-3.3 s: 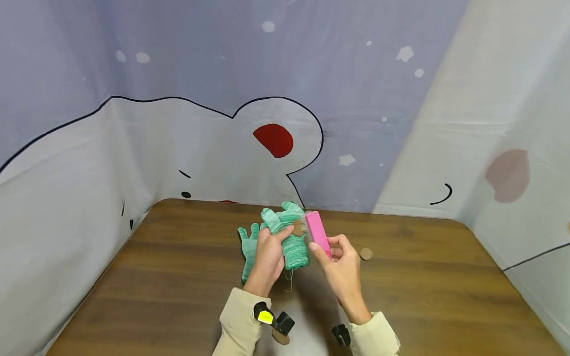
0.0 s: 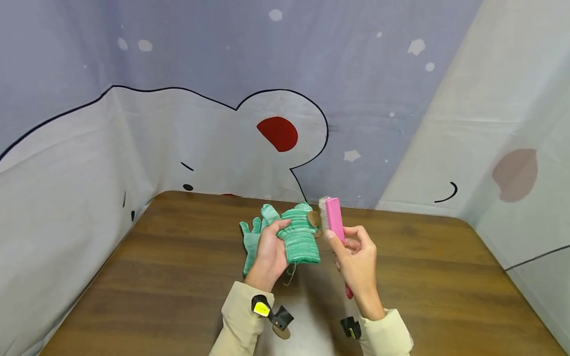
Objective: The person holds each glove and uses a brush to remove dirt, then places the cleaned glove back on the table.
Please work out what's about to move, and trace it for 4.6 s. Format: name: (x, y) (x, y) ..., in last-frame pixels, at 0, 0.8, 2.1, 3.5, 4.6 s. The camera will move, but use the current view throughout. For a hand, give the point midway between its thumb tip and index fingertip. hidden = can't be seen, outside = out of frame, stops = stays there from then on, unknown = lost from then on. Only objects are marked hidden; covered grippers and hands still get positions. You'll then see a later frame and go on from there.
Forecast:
green knit glove: (297, 232) (294, 231) (294, 231) (223, 234) (216, 244)
pink brush: (338, 238) (335, 244) (347, 244) (409, 258) (403, 257)
brown dirt piece: (313, 219) hidden hidden (295, 239) (295, 239)
left hand: (292, 218) (291, 218) (289, 218) (222, 219) (207, 229)
right hand: (331, 232) (328, 237) (341, 237) (405, 249) (398, 255)

